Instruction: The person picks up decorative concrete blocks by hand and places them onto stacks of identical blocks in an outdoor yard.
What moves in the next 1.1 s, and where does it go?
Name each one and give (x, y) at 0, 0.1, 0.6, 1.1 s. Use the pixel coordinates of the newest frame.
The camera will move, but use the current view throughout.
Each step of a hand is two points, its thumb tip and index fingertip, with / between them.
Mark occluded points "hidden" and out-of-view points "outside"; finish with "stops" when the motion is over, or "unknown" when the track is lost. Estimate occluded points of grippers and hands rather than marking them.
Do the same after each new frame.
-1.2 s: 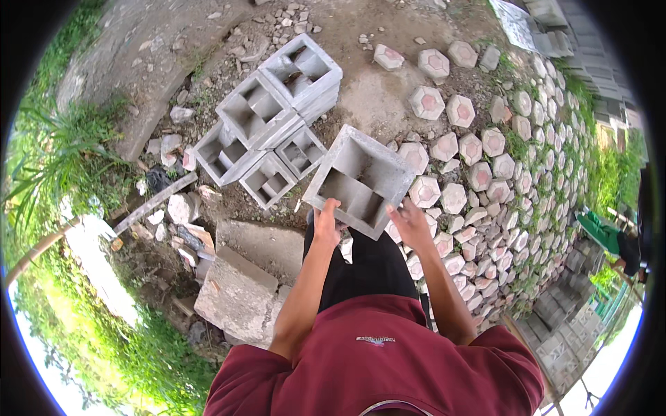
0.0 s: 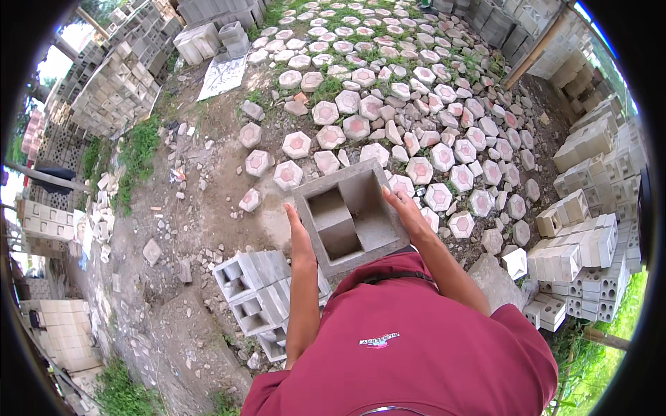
gray square decorative concrete block: (350, 217) (353, 195) (365, 103) (362, 60)
left hand: (284, 207)/(294, 203) (291, 178)/(301, 179) (316, 85)/(334, 92) (340, 42)/(337, 51)
right hand: (386, 192)/(385, 195) (392, 169)/(387, 177) (398, 93)/(400, 102) (384, 50)/(397, 70)

